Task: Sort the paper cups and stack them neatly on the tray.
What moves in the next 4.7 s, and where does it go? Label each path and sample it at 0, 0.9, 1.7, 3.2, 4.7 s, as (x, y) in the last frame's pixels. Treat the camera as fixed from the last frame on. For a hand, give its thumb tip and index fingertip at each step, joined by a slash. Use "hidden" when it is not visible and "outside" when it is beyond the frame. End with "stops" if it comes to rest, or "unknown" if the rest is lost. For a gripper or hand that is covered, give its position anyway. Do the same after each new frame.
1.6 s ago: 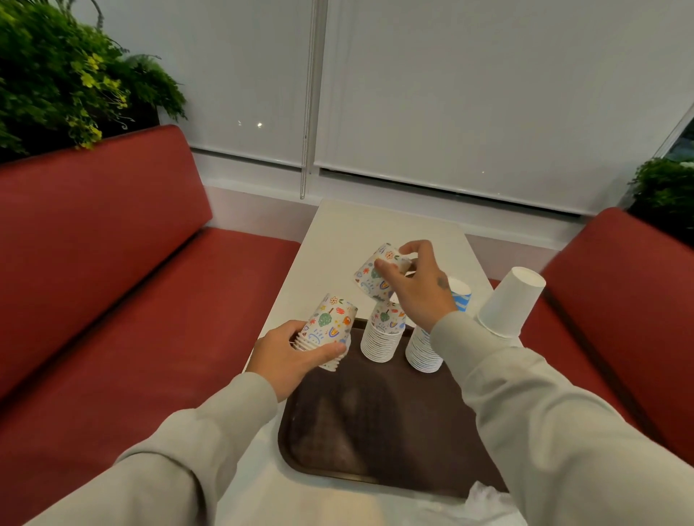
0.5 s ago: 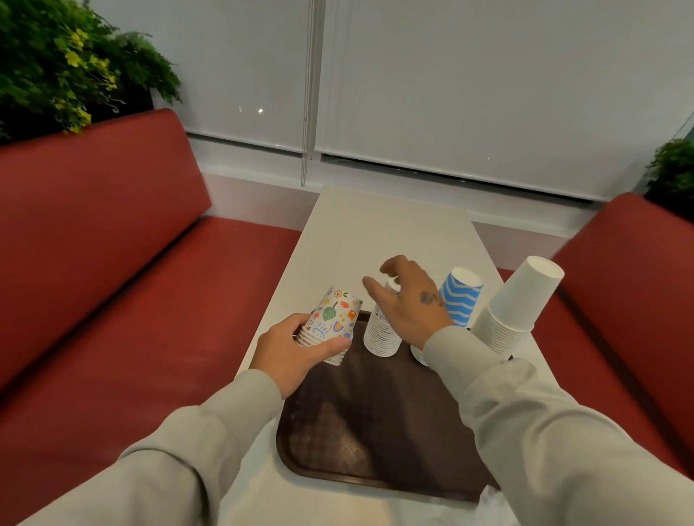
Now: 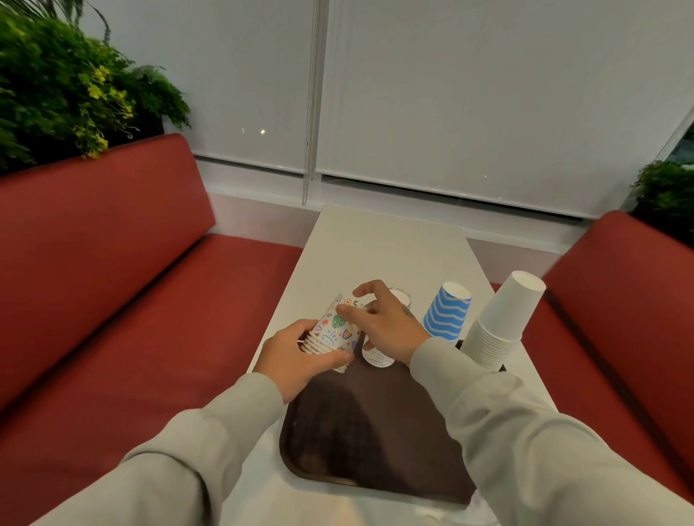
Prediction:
patterned paper cup: (338, 322) (389, 305) (398, 302) hidden hidden
patterned paper cup: hidden (329, 322) (340, 313) (390, 308) (391, 315)
patterned paper cup: hidden hidden hidden (331, 319) (396, 283)
left hand: (351, 353)/(331, 328) (339, 346)/(317, 323) (353, 337)/(333, 310) (340, 343)/(318, 319) (339, 343)/(316, 321)
right hand: (338, 303)/(353, 294) (388, 296)/(401, 288) (336, 297)/(354, 286) (384, 305)/(399, 290) (398, 270)/(412, 263)

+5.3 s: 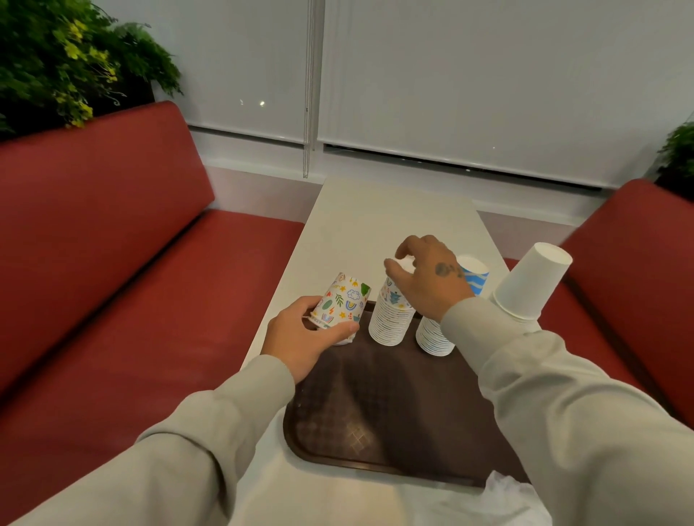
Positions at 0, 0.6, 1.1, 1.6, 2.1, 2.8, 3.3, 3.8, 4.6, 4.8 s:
stack of patterned paper cups: (339, 305) (335, 309) (334, 310) (323, 306) (332, 300) (388, 258) (408, 261) (403, 279) stops
patterned paper cup: (342, 299) (342, 300) (384, 259) (408, 262) (402, 287) (402, 287) (402, 287) hidden hidden hidden
left hand: (352, 323)/(326, 295) (356, 323)/(330, 292) (348, 330)/(322, 302) (339, 326)/(314, 300) (347, 318)/(320, 290) (369, 313)/(339, 274) (392, 316)/(368, 283) (410, 316)/(385, 283) (441, 271)/(419, 226) (581, 373)/(528, 287)
right hand: (388, 259)/(398, 255) (342, 275)/(362, 265) (385, 242)/(402, 237) (403, 251)/(422, 241) (393, 256)/(407, 242) (386, 242)/(403, 233) (405, 252)/(422, 241) (403, 265)/(414, 263) (446, 269)/(454, 247) (564, 349)/(550, 300)

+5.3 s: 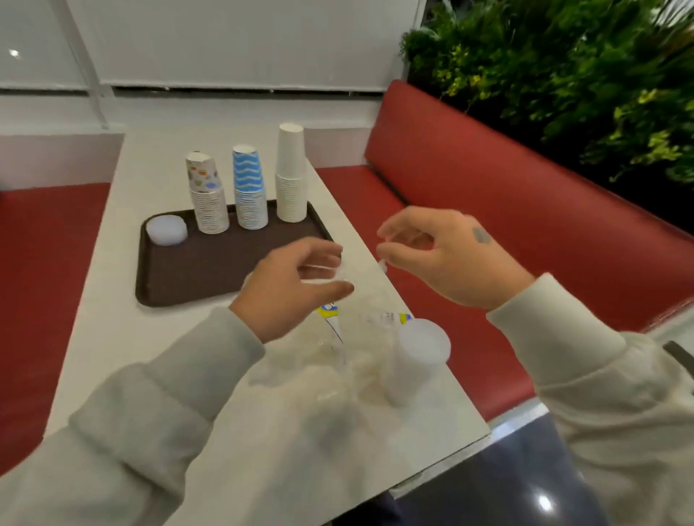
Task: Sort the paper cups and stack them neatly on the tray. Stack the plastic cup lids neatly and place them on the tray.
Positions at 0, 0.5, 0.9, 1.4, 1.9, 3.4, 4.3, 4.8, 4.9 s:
stack of plastic lids: (415, 360) (415, 364) (419, 362) (412, 343) (411, 336) (144, 265) (115, 245) (110, 233) (107, 233)
left hand: (349, 292)/(344, 255) (418, 416)/(399, 348) (434, 396)/(416, 346) (429, 387)/(395, 335) (427, 379)/(397, 325) (175, 267)/(122, 238) (135, 246)/(98, 225) (125, 239)/(86, 218) (121, 239)/(81, 220)
right hand: (379, 249)/(379, 238) (419, 390)/(427, 321) (427, 374)/(425, 327) (419, 357)/(418, 310) (418, 346)/(418, 300) (128, 254)/(143, 236) (106, 234)/(118, 219) (121, 203)/(135, 196) (128, 196)/(143, 193)

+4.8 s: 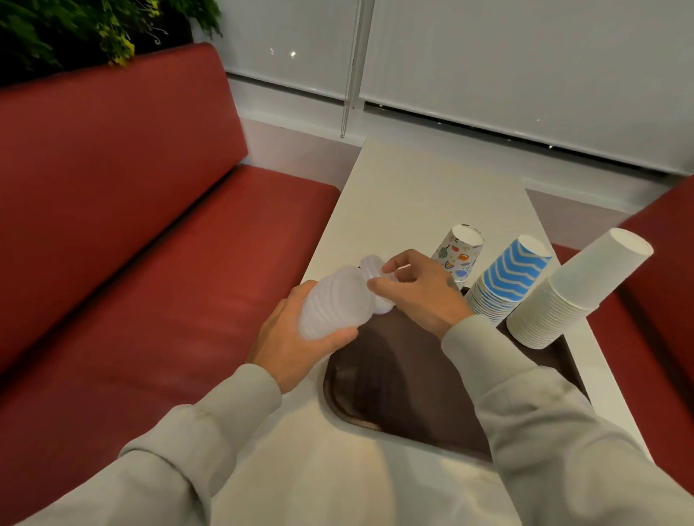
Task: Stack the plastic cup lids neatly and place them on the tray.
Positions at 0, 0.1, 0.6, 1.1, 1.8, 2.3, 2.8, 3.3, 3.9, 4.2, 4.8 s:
stack of plastic lids: (335, 304) (331, 298) (323, 281) (318, 277) (316, 282) (305, 285) (304, 286) (322, 277) (320, 279) (314, 281) (312, 283)
translucent plastic lid: (375, 271) (382, 261) (373, 277) (372, 283) (372, 285) (373, 287) hidden hidden hidden hidden hidden
translucent plastic lid: hidden hidden hidden hidden (330, 265) (381, 259) (374, 282) (373, 284) (372, 287) (372, 287) hidden
translucent plastic lid: hidden hidden hidden hidden hidden hidden hidden hidden (346, 249) (383, 256) (375, 278)
left hand: (353, 330)/(324, 283) (347, 324)/(316, 280) (338, 304)/(310, 263) (334, 295)/(304, 257) (345, 298)/(312, 258) (326, 295)/(296, 260) (324, 296)/(294, 261) (350, 291)/(320, 249) (346, 293)/(314, 254) (336, 294)/(305, 257) (335, 297)/(306, 260)
right hand: (369, 280)/(382, 271) (376, 268)/(389, 265) (360, 287)/(383, 271) (362, 286)/(383, 268) (317, 270)/(335, 259) (368, 266)/(386, 254) (365, 287)/(383, 272) (307, 277)/(330, 262) (331, 253)/(349, 253) (366, 261)/(388, 252) (365, 279)/(386, 263)

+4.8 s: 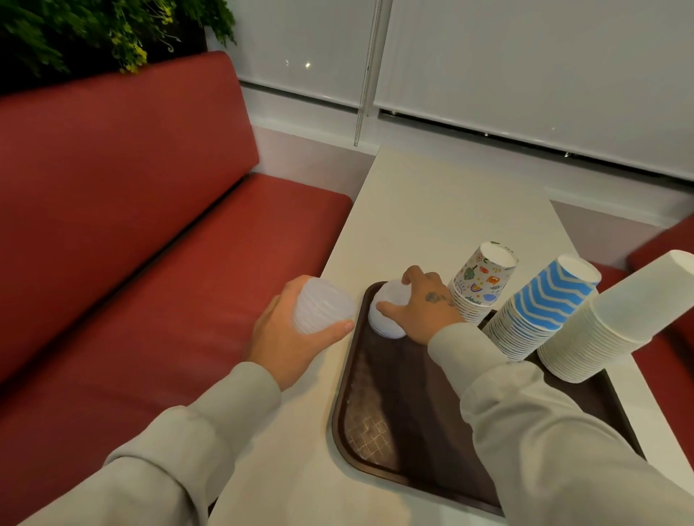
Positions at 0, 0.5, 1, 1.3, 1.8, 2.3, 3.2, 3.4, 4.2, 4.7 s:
stack of plastic lids: (322, 307) (332, 308) (326, 311) (320, 313) (320, 309) (338, 310) (323, 316) (320, 317) (341, 308) (345, 312)
translucent plastic lid: hidden hidden (377, 263) (401, 284) (395, 294) hidden hidden hidden hidden hidden
left hand: (348, 324)/(316, 281) (368, 328)/(335, 277) (358, 328)/(320, 278) (348, 327)/(312, 283) (350, 324)/(314, 277) (373, 333)/(340, 276) (352, 332)/(320, 292) (349, 332)/(318, 294) (378, 324)/(343, 277) (385, 329)/(353, 287)
right hand: (381, 301)/(404, 283) (323, 305)/(346, 291) (367, 269)/(385, 266) (388, 290)/(409, 277) (380, 276)/(400, 267) (322, 310)/(346, 292) (385, 289)/(408, 275) (382, 295)/(405, 280) (330, 302)/(351, 288) (337, 307)/(357, 293)

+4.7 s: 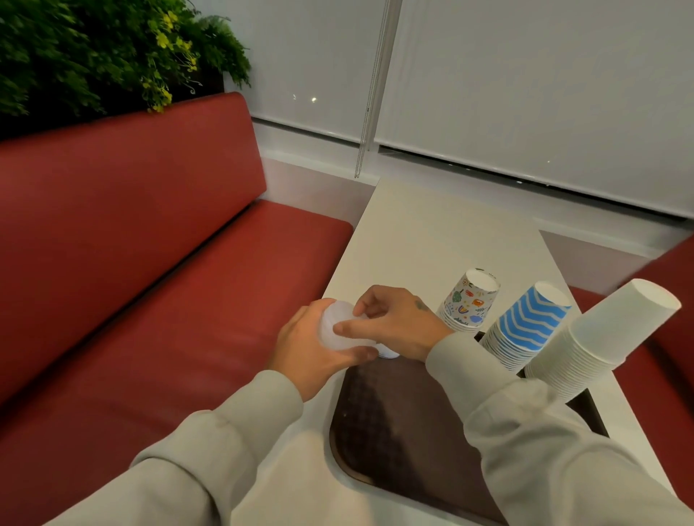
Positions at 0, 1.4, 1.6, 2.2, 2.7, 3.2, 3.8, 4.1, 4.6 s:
stack of plastic lids: (343, 328) (324, 327) (325, 326) (334, 318) (332, 324) (325, 323) (324, 320) (331, 315) (333, 321)
translucent plastic lid: (349, 323) (393, 302) (390, 306) hidden hidden hidden hidden hidden hidden
translucent plastic lid: hidden hidden hidden hidden (342, 307) (398, 288) (394, 301) hidden hidden
left hand: (378, 343)/(351, 305) (349, 338)/(318, 304) (351, 338)/(320, 304) (363, 335)/(334, 291) (365, 340)/(335, 297) (351, 338)/(321, 302) (352, 335)/(320, 297) (361, 335)/(336, 294) (363, 340)/(337, 295)
right hand: (336, 323)/(354, 312) (381, 304)/(403, 294) (375, 316)/(399, 301) (320, 324)/(346, 310) (330, 308)/(349, 303) (384, 293)/(403, 281) (378, 288)/(396, 275) (318, 325)/(341, 309) (330, 313)/(347, 302)

